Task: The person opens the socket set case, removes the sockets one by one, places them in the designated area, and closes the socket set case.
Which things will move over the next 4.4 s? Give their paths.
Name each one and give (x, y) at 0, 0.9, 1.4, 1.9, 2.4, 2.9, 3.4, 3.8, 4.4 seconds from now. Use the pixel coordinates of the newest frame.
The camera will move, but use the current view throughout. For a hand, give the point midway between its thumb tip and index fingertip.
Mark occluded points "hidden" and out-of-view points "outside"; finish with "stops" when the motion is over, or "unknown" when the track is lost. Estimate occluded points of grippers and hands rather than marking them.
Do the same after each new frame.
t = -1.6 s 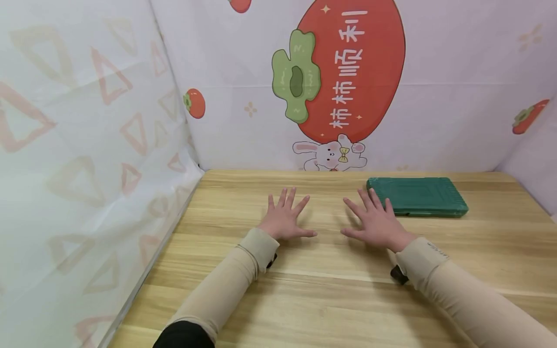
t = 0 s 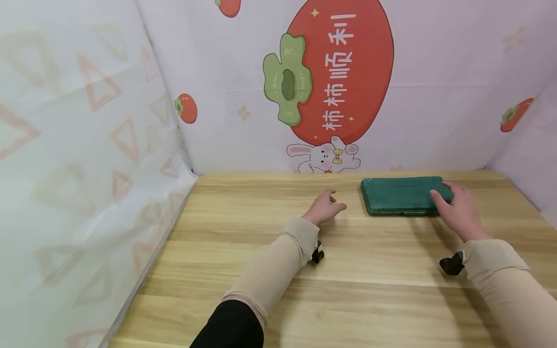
green plastic socket set case: (407, 195) (409, 194) (403, 195) (379, 196) (354, 198) (344, 201) (342, 204) stops
left hand: (341, 197) (371, 194) (362, 195) (340, 197) (318, 200) (307, 202) (303, 205) (306, 197) (334, 205)
right hand: (440, 186) (463, 200) unknown

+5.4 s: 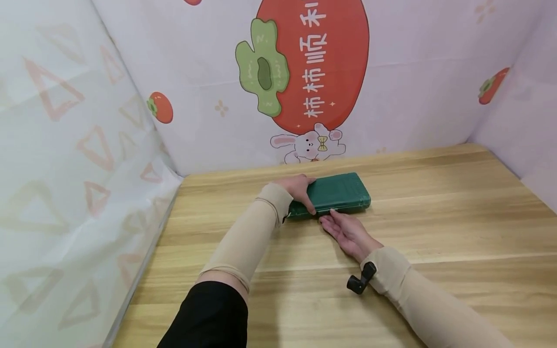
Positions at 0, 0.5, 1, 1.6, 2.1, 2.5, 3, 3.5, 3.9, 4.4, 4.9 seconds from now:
green plastic socket set case: (329, 196) (328, 199) (329, 201) (325, 201) (322, 195) (323, 195) (321, 198) (320, 204) (318, 209) stops
left hand: (317, 194) (317, 200) (299, 208) (296, 196) (285, 174) (281, 169) (282, 175) (284, 184) (282, 190) (293, 221) unknown
right hand: (330, 212) (332, 215) (339, 214) (363, 217) (363, 224) (363, 231) (364, 236) (362, 242) (361, 246) stops

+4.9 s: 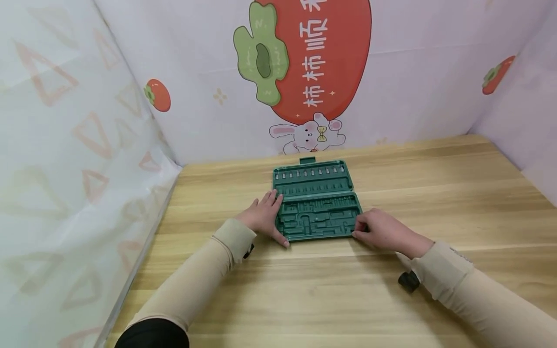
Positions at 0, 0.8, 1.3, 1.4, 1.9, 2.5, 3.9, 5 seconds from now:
right hand: (357, 238) (352, 212) (349, 215) (348, 214) (345, 212) (345, 212) (345, 188) unknown

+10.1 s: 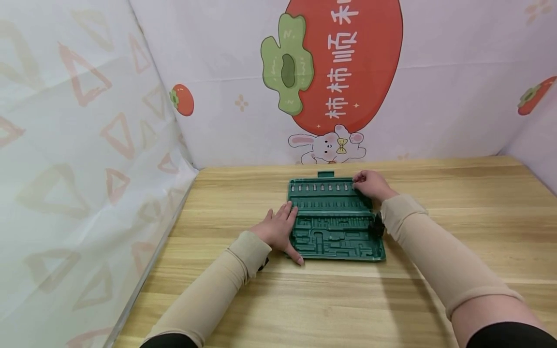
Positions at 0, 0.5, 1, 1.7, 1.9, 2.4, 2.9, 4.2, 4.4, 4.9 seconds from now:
small silver socket: (354, 185) (365, 180) (381, 184) stops
right hand: (356, 184) (366, 172) (382, 179) (381, 183) (380, 183) (380, 183) (380, 179) (346, 183) stops

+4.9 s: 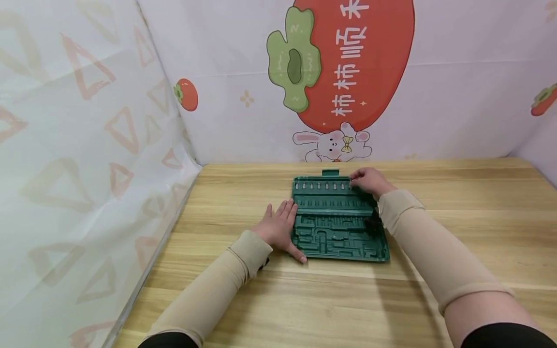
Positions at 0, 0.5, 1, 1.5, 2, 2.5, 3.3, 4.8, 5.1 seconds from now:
small silver socket: (351, 184) (361, 179) (381, 179) (393, 184) (390, 185) stops
right hand: (352, 181) (362, 172) (382, 171) (395, 178) (391, 181) (392, 183) unknown

